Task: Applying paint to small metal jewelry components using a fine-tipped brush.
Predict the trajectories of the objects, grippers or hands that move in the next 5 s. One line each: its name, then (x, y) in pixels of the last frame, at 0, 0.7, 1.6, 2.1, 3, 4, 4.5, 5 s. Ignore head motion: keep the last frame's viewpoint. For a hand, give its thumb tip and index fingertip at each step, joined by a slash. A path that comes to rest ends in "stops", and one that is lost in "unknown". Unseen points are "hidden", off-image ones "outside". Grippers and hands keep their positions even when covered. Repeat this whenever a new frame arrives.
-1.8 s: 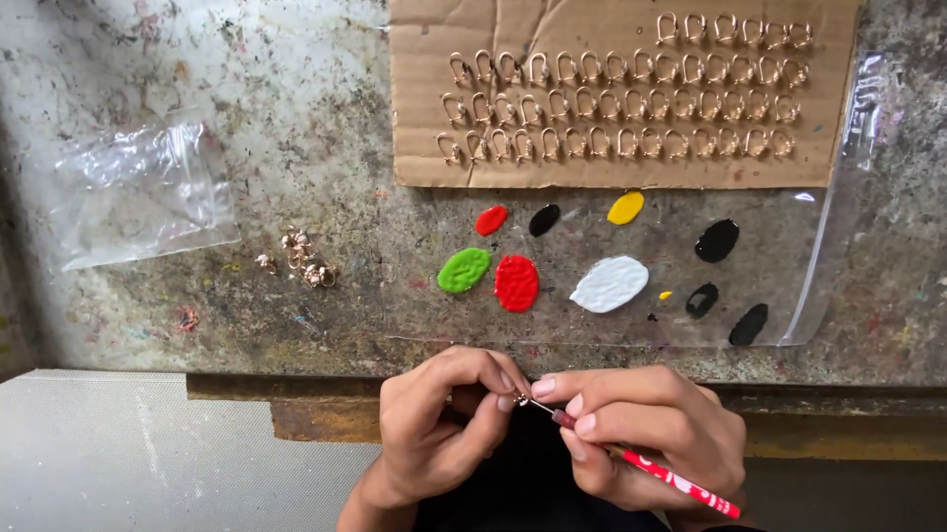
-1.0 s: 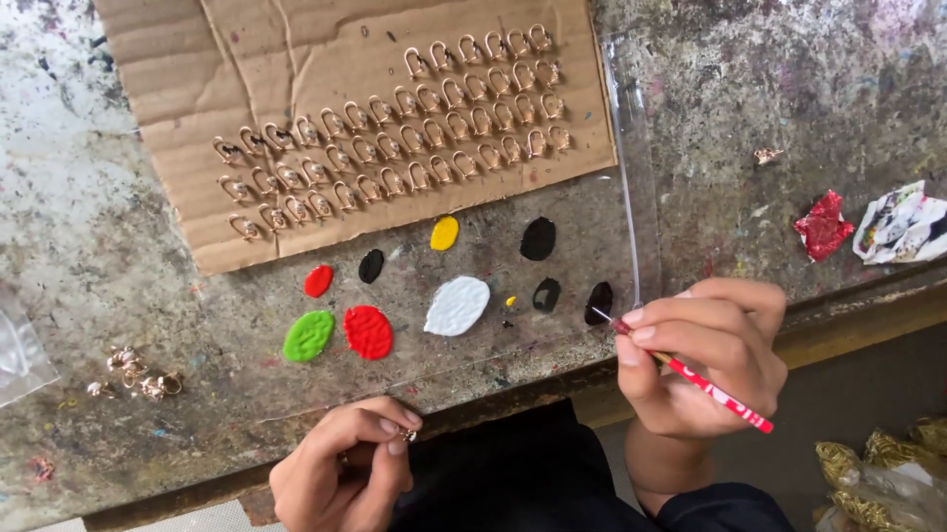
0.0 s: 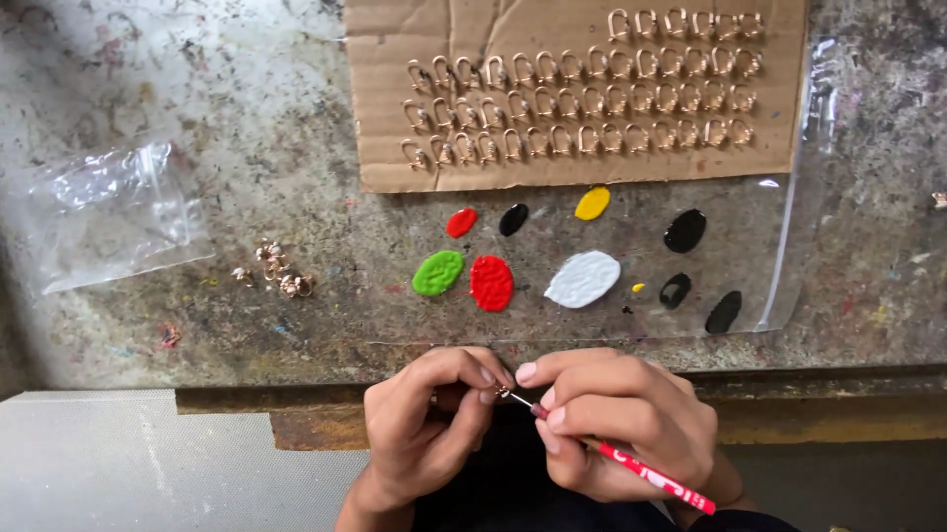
red and white fine-tipped brush: (614, 454) (598, 446) (597, 447) (597, 449) (599, 449) (598, 452) (599, 453) (701, 478)
right hand: (547, 421)/(554, 419) (527, 411)/(540, 414) (528, 415)/(544, 415) (529, 417)/(542, 415) (532, 416)/(544, 416) (531, 417)/(545, 418) (530, 418)/(547, 418) (640, 433)/(659, 436)

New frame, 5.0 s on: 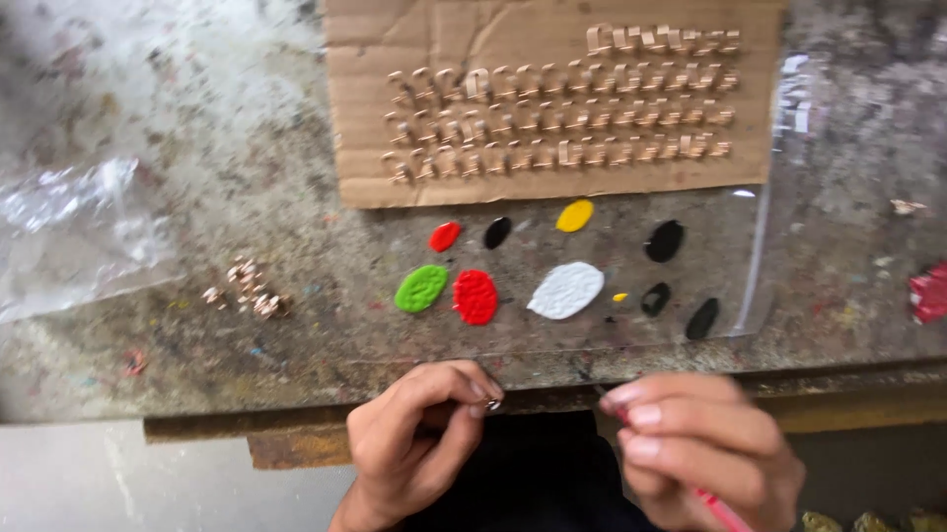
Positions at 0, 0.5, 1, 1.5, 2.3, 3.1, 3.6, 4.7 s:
red and white fine-tipped brush: (690, 486) (821, 396) (825, 407) (599, 477) (581, 457) stops
right hand: (629, 444)/(647, 446) (767, 354)/(773, 362) (768, 369)/(780, 374) (531, 451)/(549, 446) (517, 419)/(533, 423) (519, 422)/(535, 423) (518, 424)/(535, 426) (521, 417)/(531, 422)

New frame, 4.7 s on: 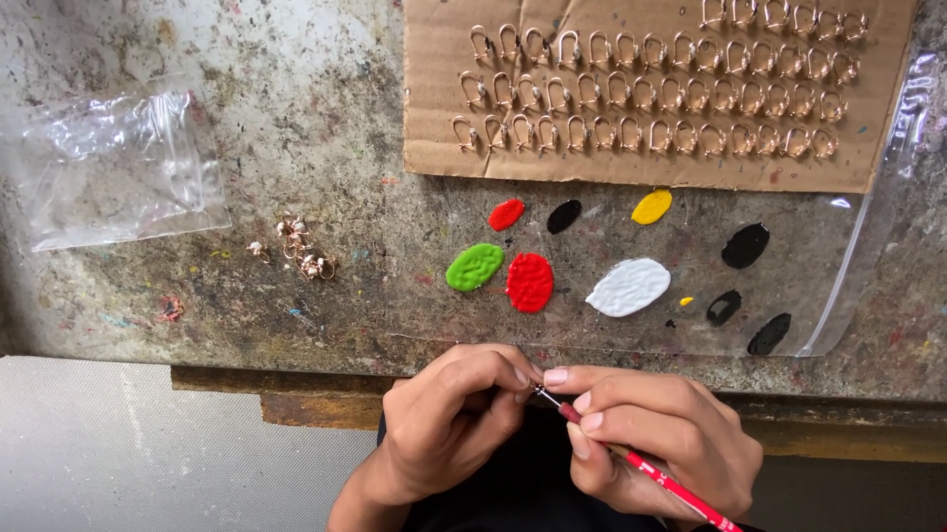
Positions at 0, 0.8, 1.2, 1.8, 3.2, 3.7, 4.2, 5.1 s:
red and white fine-tipped brush: (642, 464) (646, 468) (646, 467) (647, 468) (648, 470) (661, 473) (664, 477) (661, 488)
small rose-gold jewelry piece: (537, 387) (537, 394) (537, 394) (537, 396) (537, 398) (540, 398) (541, 403) (542, 409)
left hand: (520, 383)/(514, 378) (520, 386)/(517, 380) (519, 385)/(517, 382) (519, 387)/(516, 383) (520, 388)/(516, 385) (521, 387)/(522, 388) (525, 394)/(517, 394) (535, 413)/(526, 415)
right hand: (574, 416)/(585, 423) (576, 422)/(593, 427) (578, 422)/(594, 428) (578, 426)/(598, 431) (575, 429)/(596, 432) (600, 436)/(612, 430) (598, 436)/(611, 438) (587, 448)/(607, 453)

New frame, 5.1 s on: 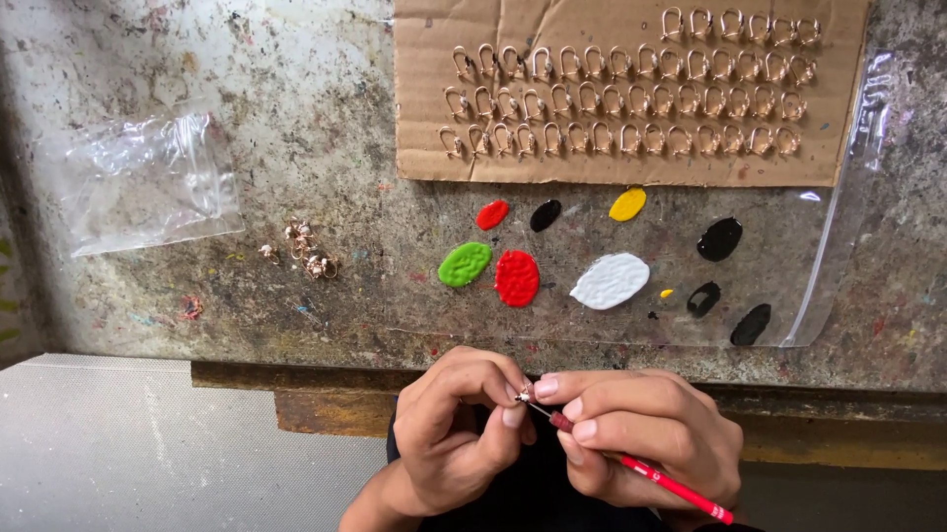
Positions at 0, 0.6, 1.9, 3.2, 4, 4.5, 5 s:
red and white fine-tipped brush: (630, 463) (630, 463) (629, 463) (630, 463) (630, 463) (630, 465) (662, 476)
right hand: (563, 428)/(581, 432) (562, 428)/(583, 432) (562, 431)/(583, 432) (564, 431)/(585, 432) (563, 431)/(585, 433) (564, 433)/(585, 436) (604, 459)/(624, 448)

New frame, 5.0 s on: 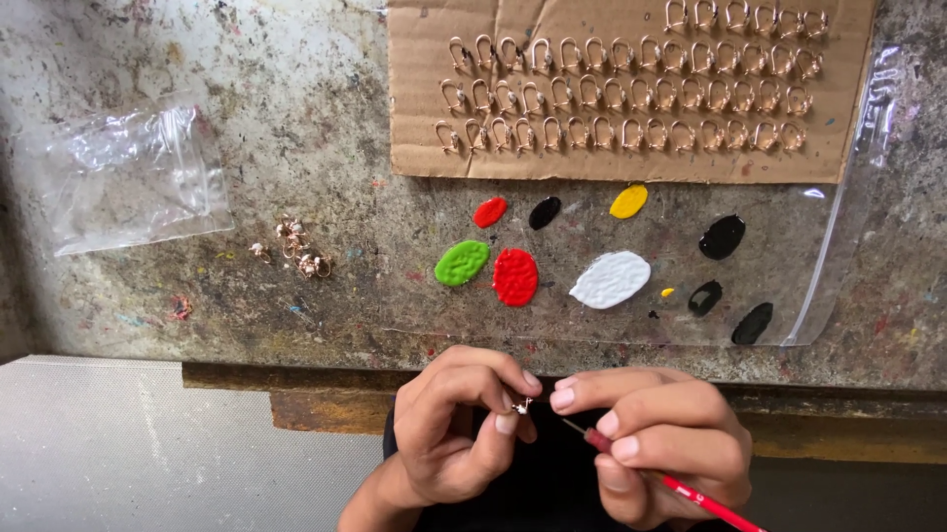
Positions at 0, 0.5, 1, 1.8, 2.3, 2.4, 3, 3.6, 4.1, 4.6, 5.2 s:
red and white fine-tipped brush: (666, 479) (656, 465) (637, 463) (653, 475) (636, 458) stops
small rose-gold jewelry piece: (521, 406) (525, 427) (531, 419) (525, 408) (523, 394) stops
left hand: (509, 405)/(505, 409) (514, 409)/(511, 421) (516, 395)/(514, 411) (512, 397)/(511, 397) (505, 379)/(508, 384) stops
right hand: (607, 461)/(627, 449) (605, 444)/(607, 435) (589, 445)/(579, 431) (587, 447)/(590, 440) (565, 419)/(575, 426) stops

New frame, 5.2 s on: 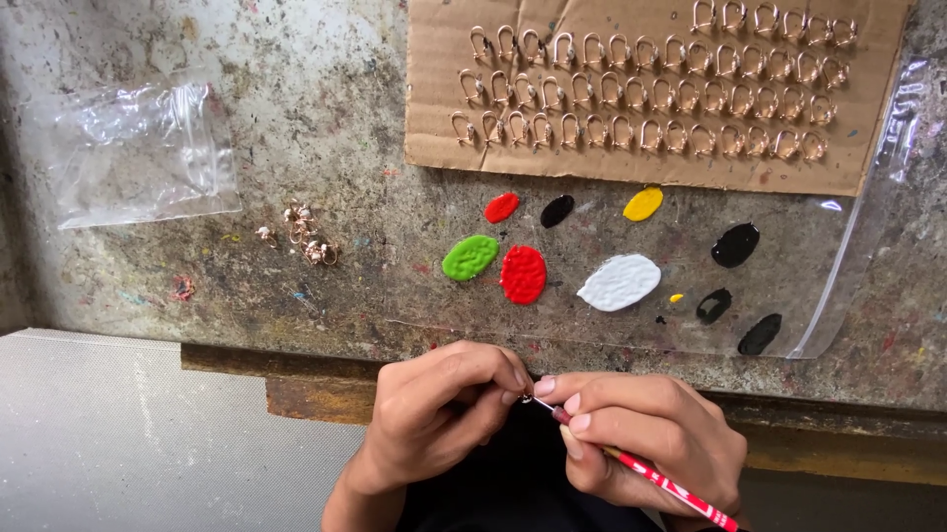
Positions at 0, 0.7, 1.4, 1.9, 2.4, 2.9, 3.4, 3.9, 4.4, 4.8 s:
red and white fine-tipped brush: (638, 465) (660, 477) (767, 528) (752, 528) outside (712, 475) (705, 461) (705, 462) (742, 509) (800, 509)
small rose-gold jewelry piece: (527, 398) (530, 405) (542, 451) outside (723, 25) outside outside outside outside outside
left hand: (510, 380)/(509, 385) (513, 388)/(512, 395) (519, 409)/(521, 422) (531, 474)/(531, 485) (601, 126)/(619, 126) outside outside/(672, 6) outside/(671, 5) outside (429, 227)/(473, 214)
right hand: (568, 420)/(576, 428) (598, 438)/(616, 430) (744, 504)/(742, 482) (723, 488)/(722, 477) (716, 530)/(712, 502) (722, 500)/(712, 475) (699, 478)/(705, 466) (715, 472)/(707, 469) (725, 497)/(714, 475) (770, 491)/(800, 489)

